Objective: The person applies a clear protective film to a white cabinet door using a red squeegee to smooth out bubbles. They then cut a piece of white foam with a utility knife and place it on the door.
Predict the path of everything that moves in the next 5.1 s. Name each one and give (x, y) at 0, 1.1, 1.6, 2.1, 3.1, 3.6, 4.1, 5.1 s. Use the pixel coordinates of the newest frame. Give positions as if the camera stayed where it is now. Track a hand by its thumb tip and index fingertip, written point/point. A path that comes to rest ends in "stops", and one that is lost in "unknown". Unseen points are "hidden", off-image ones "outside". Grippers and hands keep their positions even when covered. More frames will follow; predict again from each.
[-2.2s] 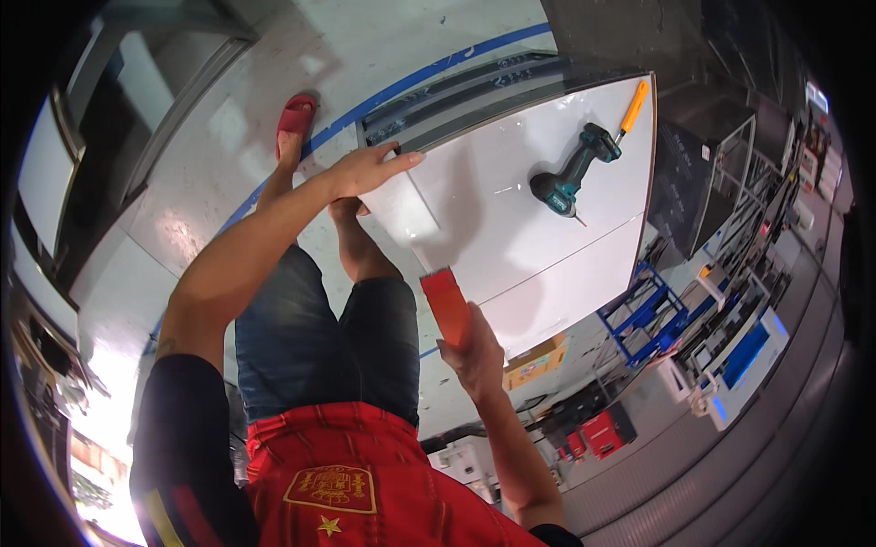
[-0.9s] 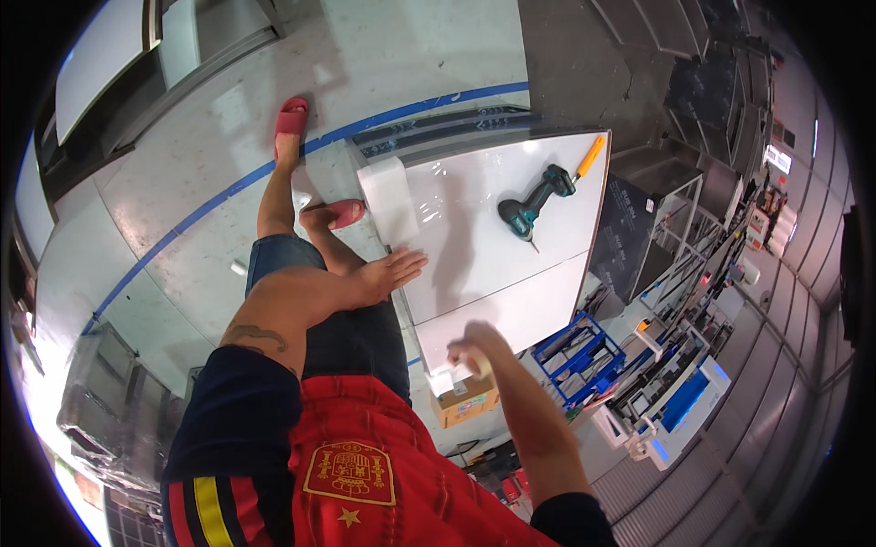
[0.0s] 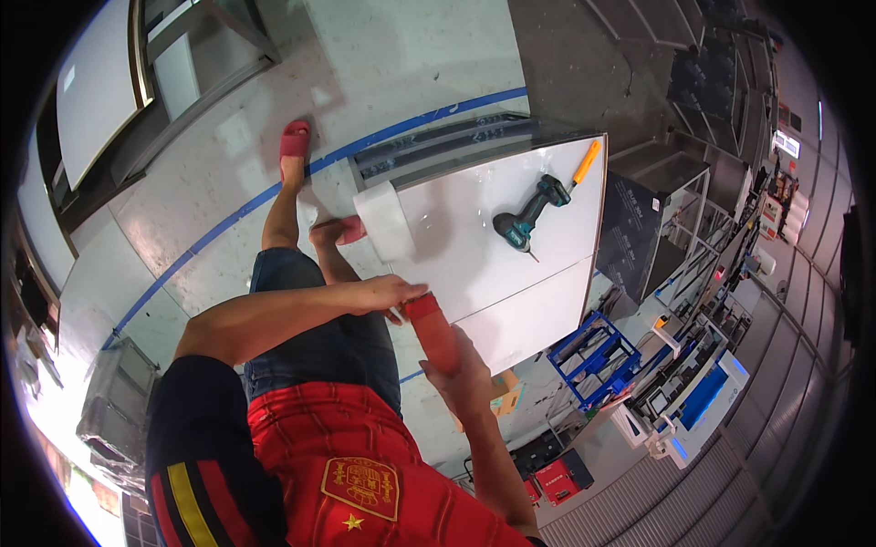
orange-red tape dispenser: (433, 334) (450, 294) (440, 305) (437, 331) (430, 380) (439, 333) (453, 302) (385, 361)
left hand: (426, 289)/(424, 307) (388, 178)/(378, 184) (402, 173)/(388, 185) (416, 221)/(423, 192) (379, 311)/(422, 281) (339, 272)/(353, 239) (186, 215)/(168, 218) (430, 298)/(403, 306)
right hand: (423, 367)/(455, 328) (433, 328)/(477, 290) (428, 332)/(464, 299) (427, 354)/(453, 334) (420, 379)/(423, 385) (423, 339)/(450, 342) (426, 302)/(457, 302) (360, 425)/(417, 405)

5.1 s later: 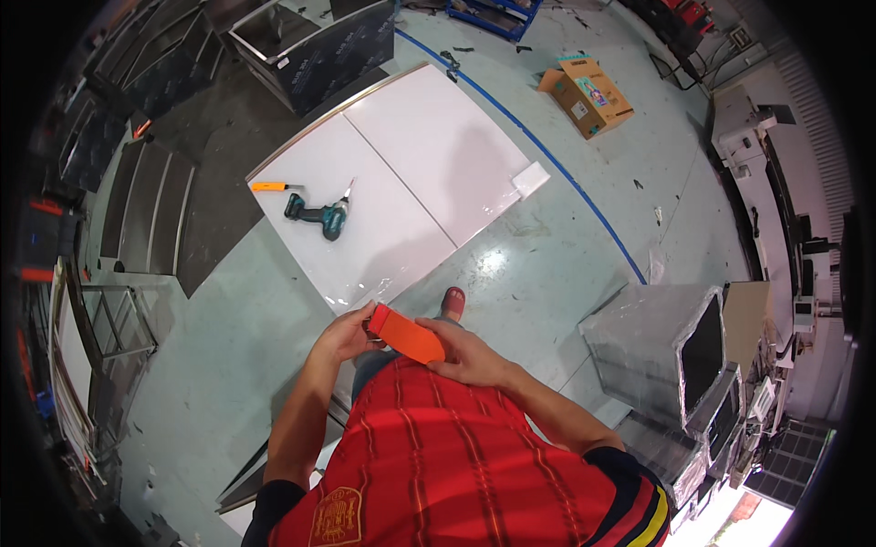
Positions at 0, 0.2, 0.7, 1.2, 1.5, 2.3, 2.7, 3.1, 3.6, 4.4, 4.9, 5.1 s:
orange-red tape dispenser: (407, 335) (443, 317) (476, 288) (456, 211) (410, 170) (400, 170) (402, 173) (415, 191) (494, 292) (483, 298) (456, 275) (450, 268)
left hand: (371, 301)/(390, 311) (408, 296)/(420, 302) (410, 225)/(413, 229) (341, 123)/(343, 125) (327, 103)/(326, 106) (330, 117)/(330, 126) (346, 111)/(333, 126) (342, 109)/(335, 124) (362, 142)/(361, 119) (434, 268)/(452, 255) (425, 274)/(446, 263) (420, 282)/(431, 263)
right hand: (433, 366)/(421, 318) (467, 349)/(458, 297) (483, 328)/(497, 284) (455, 235)/(472, 202) (406, 192)/(428, 162) (394, 187)/(418, 163) (400, 192)/(421, 164) (417, 211)/(431, 184) (499, 312)/(508, 286) (485, 321)/(495, 291) (455, 296)/(465, 276) (446, 283)/(459, 267)

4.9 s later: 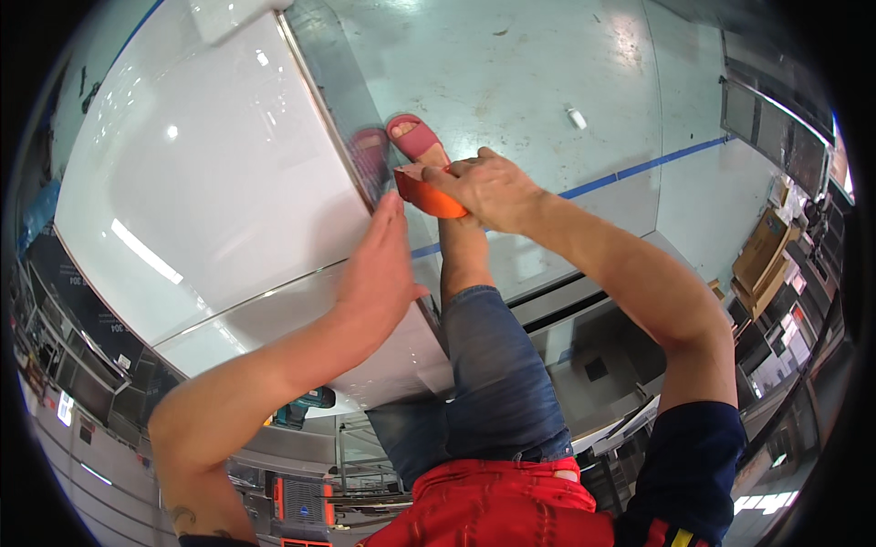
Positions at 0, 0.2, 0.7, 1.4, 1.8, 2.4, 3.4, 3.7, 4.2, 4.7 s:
orange-red tape dispenser: (431, 191) (408, 201) (468, 191) (336, 412) (223, 438) (205, 425) (443, 287) (545, 224) (431, 224) (439, 181)
left hand: (413, 282)/(402, 223) (421, 280)/(391, 230) (448, 218)/(437, 204) (319, 340)/(338, 341) (146, 340)/(154, 336) (169, 299)/(176, 294) (211, 306)/(171, 300) (375, 243)/(314, 197) (432, 221)/(429, 186) (439, 179)/(430, 174)
right hand: (471, 214)/(439, 175) (438, 218)/(417, 182) (509, 221)/(510, 157) (440, 421)/(361, 386) (319, 463)/(231, 404) (282, 460)/(210, 394) (540, 303)/(495, 239) (607, 246)/(575, 189) (463, 227)/(436, 177) (473, 194)/(467, 156)

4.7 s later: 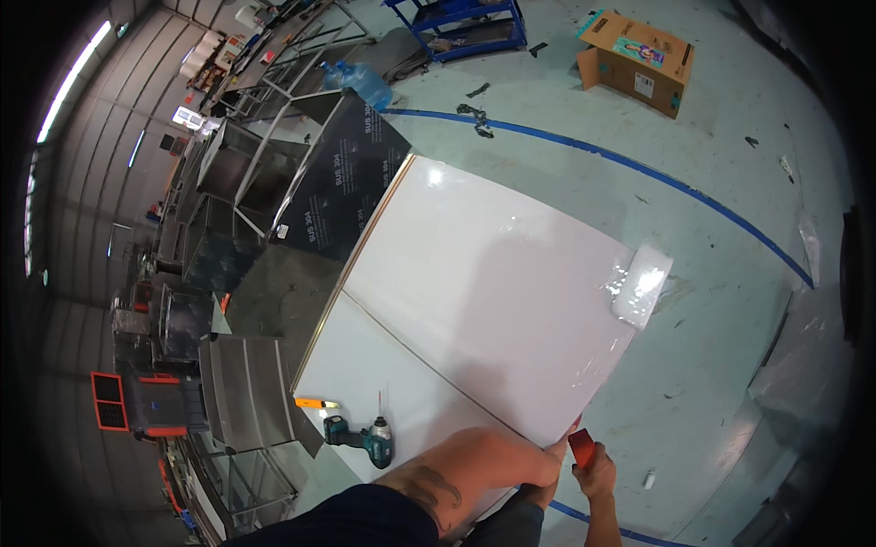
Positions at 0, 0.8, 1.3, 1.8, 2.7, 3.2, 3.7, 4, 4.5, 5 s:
orange-red tape dispenser: (583, 450) (501, 400) (505, 392) stops
left hand: (574, 447)/(570, 439) outside/(485, 540) outside outside outside outside outside outside (318, 500)/(318, 490) (335, 474)/(334, 474)
right hand: (574, 469)/(594, 450) (530, 381)/(540, 370) (565, 507)/(584, 492) unknown

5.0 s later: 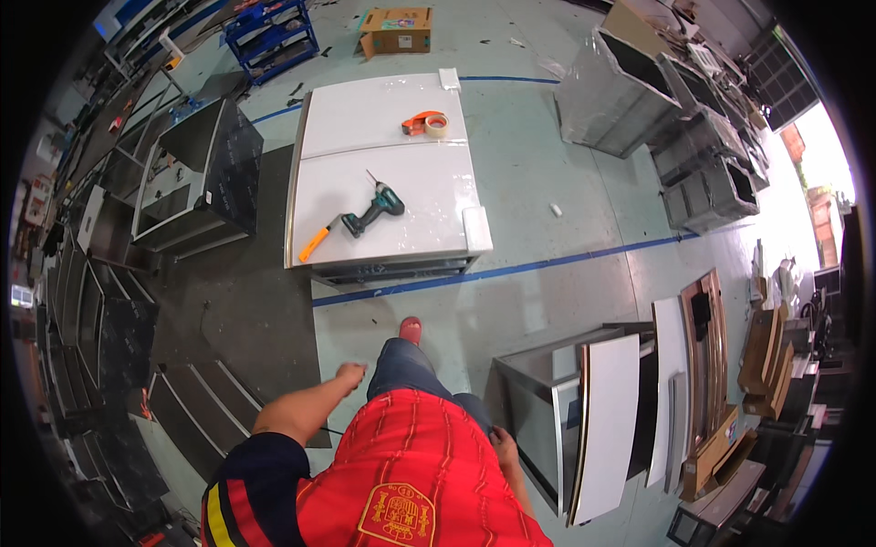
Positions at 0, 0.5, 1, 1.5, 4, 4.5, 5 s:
yellow-orange utility knife: (316, 242) (322, 235) (324, 296) (608, 189) (790, 300) (772, 290) (791, 286)
left hand: (365, 364)/(364, 372) (318, 257)/(300, 247) (313, 301)/(317, 311) (565, 201)/(563, 209) (737, 244)/(730, 243) (752, 231)/(747, 230) (775, 250)/(766, 242)
right hand: (489, 433)/(493, 427) (513, 404)/(516, 403) (512, 348)/(515, 352) (597, 228)/(595, 224) (780, 307)/(776, 311) (757, 294)/(753, 297) (778, 288)/(775, 293)

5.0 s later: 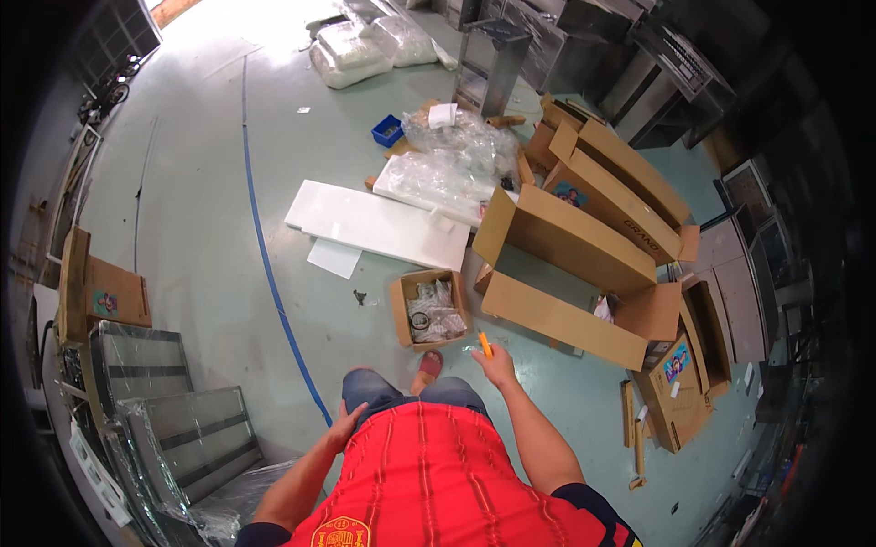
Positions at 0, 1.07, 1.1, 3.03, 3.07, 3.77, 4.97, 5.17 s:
yellow-orange utility knife: (486, 346) (392, 203) (396, 199) (446, 538) (433, 545) outside outside hidden
white foam slab with recesses: (435, 189) (435, 189) (431, 185) (555, 402) (558, 422) outside outside outside
left hand: (365, 401)/(346, 401) (344, 276)/(337, 271) (344, 276)/(337, 270) (492, 203)/(506, 219) (519, 230)/(531, 247) (622, 534)/(631, 524) outside outside
right hand: (472, 354)/(484, 358) (388, 207)/(394, 207) (390, 205)/(396, 204) (464, 544)/(470, 538) outside outside outside unknown

